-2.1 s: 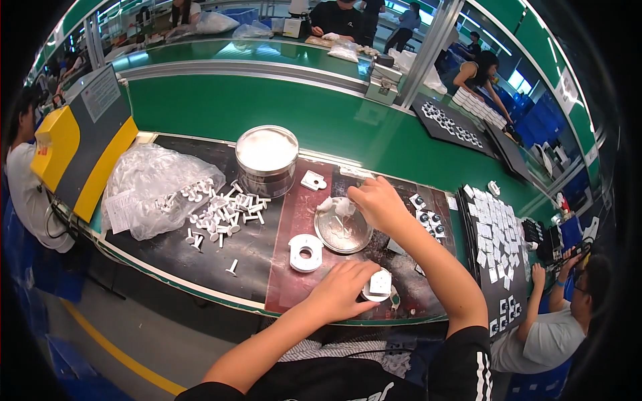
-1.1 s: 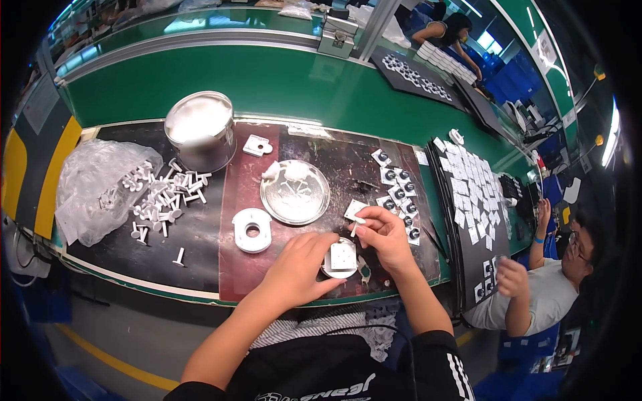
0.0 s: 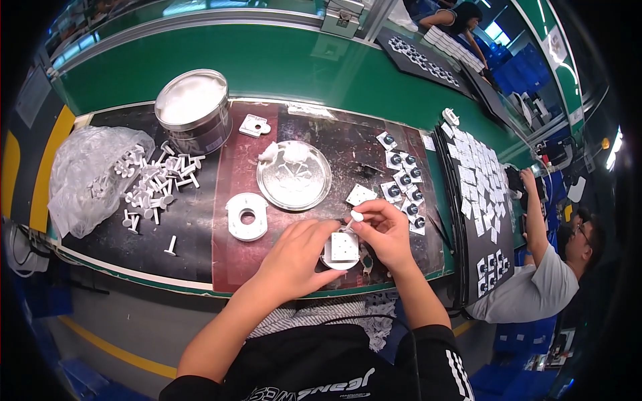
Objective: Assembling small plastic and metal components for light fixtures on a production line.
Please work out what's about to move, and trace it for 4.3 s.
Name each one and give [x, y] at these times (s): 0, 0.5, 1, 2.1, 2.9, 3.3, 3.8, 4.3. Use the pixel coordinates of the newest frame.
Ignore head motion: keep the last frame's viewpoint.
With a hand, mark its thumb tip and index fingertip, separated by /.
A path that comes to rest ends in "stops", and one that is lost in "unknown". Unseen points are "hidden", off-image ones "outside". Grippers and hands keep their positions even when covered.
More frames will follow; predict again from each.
white round housing with square plate: [342, 251] [343, 251] [343, 251] [303, 82] [291, 71] stops
white flat-headed plastic pin: [355, 218] [357, 223] [348, 231] [301, 70] hidden hidden hidden hidden
white round plastic housing: [247, 217] [247, 217] [247, 217] [247, 217] [247, 217] [243, 225] [321, 254] [322, 252]
left hand: [339, 270]/[338, 225] [340, 271]/[338, 225] [341, 273]/[338, 223] [315, 96]/[288, 65] [322, 129]/[321, 108] [252, 250]/[256, 199] [313, 280]/[316, 248] [317, 276]/[327, 242]
right hand: [352, 226]/[354, 209] [354, 229]/[355, 214] [362, 231]/[349, 223] [334, 265]/[325, 250] [328, 259]/[325, 249] [332, 259]/[327, 251] [424, 252]/[426, 244] [480, 269]/[483, 265]

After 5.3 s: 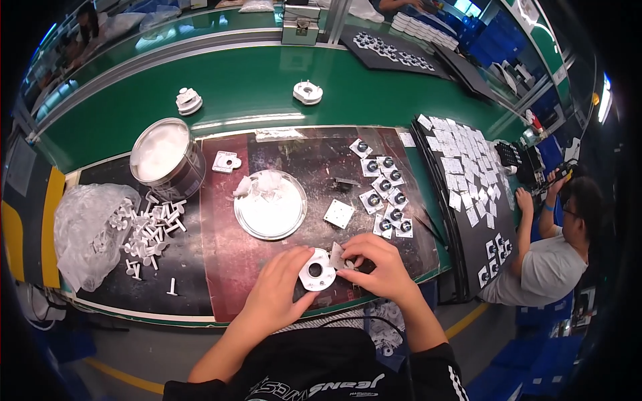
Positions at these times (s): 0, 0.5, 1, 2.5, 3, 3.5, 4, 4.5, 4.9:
square plate with black lens: [337, 257] [347, 249] [343, 279] [322, 272] [314, 275] stops
right hand: [343, 272]/[345, 256] [348, 263]/[351, 245] [355, 285]/[346, 264] [333, 286]/[325, 268] [327, 290]/[315, 274] [325, 291]/[314, 275] [325, 289]/[315, 275] [326, 288]/[314, 274] [328, 286]/[323, 269]

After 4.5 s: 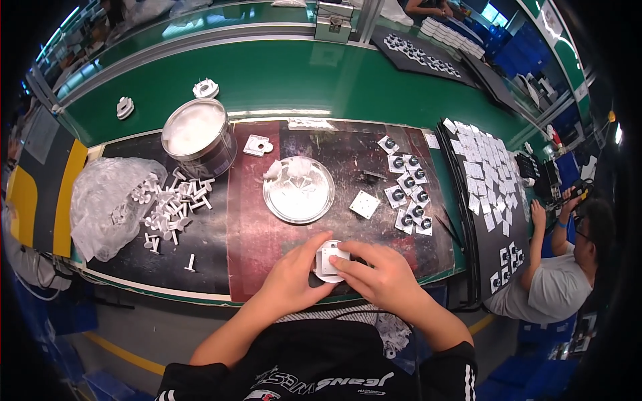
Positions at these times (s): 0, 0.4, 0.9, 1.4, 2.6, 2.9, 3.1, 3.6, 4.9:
white round plastic housing: [331, 262] [334, 263] [332, 261] [333, 261] [327, 260] [327, 259] [326, 259] [312, 256] [327, 257]
square plate with black lens: [335, 261] [336, 263] [334, 260] [334, 259] [330, 258] [329, 256] [326, 257] [315, 255] [328, 254]
white round plastic housing: [206, 89] [206, 89] [206, 89] [206, 89] [144, 160] [147, 155] stops
left hand: [333, 283]/[329, 233] [333, 286]/[330, 237] [333, 284]/[331, 234] [179, 192]/[168, 157] [148, 168]/[140, 130] [244, 263]/[239, 228] [323, 286]/[328, 255] [311, 281]/[315, 255] [323, 282]/[334, 255]
right hand: [346, 277]/[336, 262] [348, 275]/[345, 258] [350, 270]/[339, 261] [345, 281]/[343, 260] [339, 279]/[335, 260] [337, 279]/[332, 256] [339, 277]/[333, 256] [426, 269]/[427, 262] [369, 259]/[371, 246]

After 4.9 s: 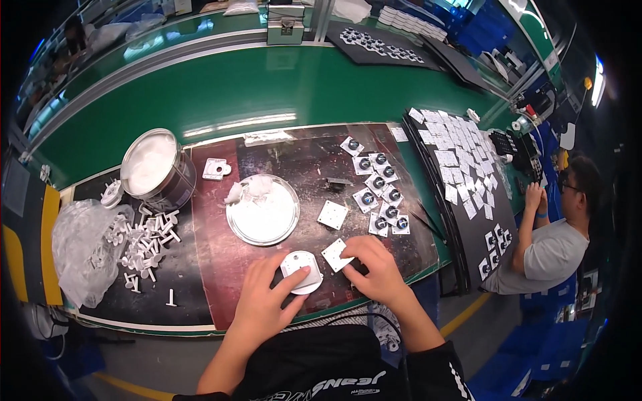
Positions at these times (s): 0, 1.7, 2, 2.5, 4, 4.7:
square plate with black lens: [302, 270] [299, 262] [300, 263] [314, 258] hidden [341, 248]
square plate with black lens: [337, 255] [334, 246] [334, 246] [334, 246] [306, 273] [301, 283]
left hand: [302, 297]/[307, 270] [305, 297]/[286, 258] [305, 295]/[288, 256] [307, 299]/[289, 258] [309, 301]/[294, 255] [309, 302]/[295, 255]
right hand: [346, 267]/[345, 254] [313, 278]/[310, 260] [315, 275]/[311, 259] [323, 271]/[325, 259] [320, 286]/[315, 269] [315, 296]/[306, 284]

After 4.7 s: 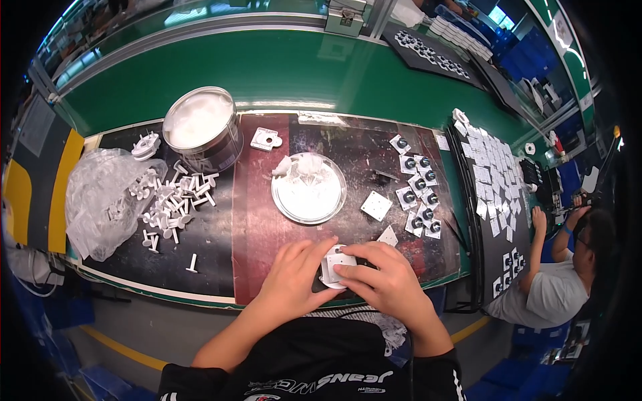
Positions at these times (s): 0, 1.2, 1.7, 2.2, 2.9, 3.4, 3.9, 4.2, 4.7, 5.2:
white flat-headed plastic pin: [193, 264] [193, 264] [193, 264] [247, 221] [331, 158] [316, 153] [328, 153] [352, 196] [355, 225] [352, 232]
left hand: [336, 289]/[334, 240] [337, 284]/[336, 238] [352, 274]/[344, 248] [350, 284]/[345, 246] [343, 286]/[358, 253] [344, 285]/[357, 254] [343, 287]/[357, 255] stops
right hand: [346, 284]/[341, 269] [371, 278]/[366, 272] [216, 273]/[193, 262] [209, 265]/[205, 259] [342, 165]/[335, 148] [327, 159]/[321, 151] [336, 165]/[328, 146] [352, 207]/[349, 188] [355, 234]/[355, 218] [352, 241]/[353, 225]

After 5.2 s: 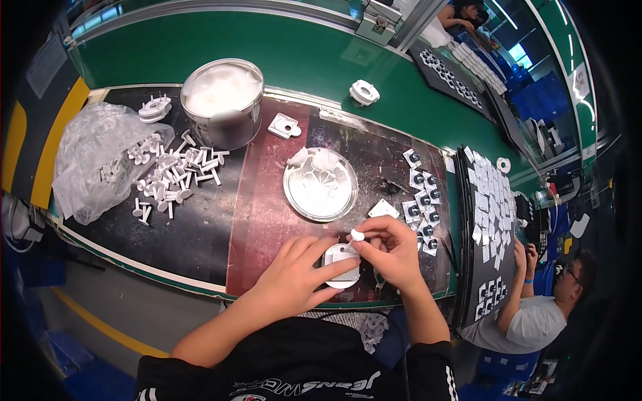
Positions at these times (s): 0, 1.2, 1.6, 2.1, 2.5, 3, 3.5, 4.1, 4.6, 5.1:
white flat-headed plastic pin: [356, 236] [356, 253] [360, 247] [365, 243] [360, 246] [361, 248] [359, 248] [360, 247] [359, 250] [358, 237]
right hand: [355, 244]/[358, 229] [358, 256]/[359, 247] [362, 252]/[364, 241] [361, 250]/[366, 239] [360, 251]/[364, 243] [359, 253]/[364, 243] [360, 251]/[364, 243] [359, 250]/[365, 243] [358, 252]/[363, 244] [356, 246]/[363, 238]

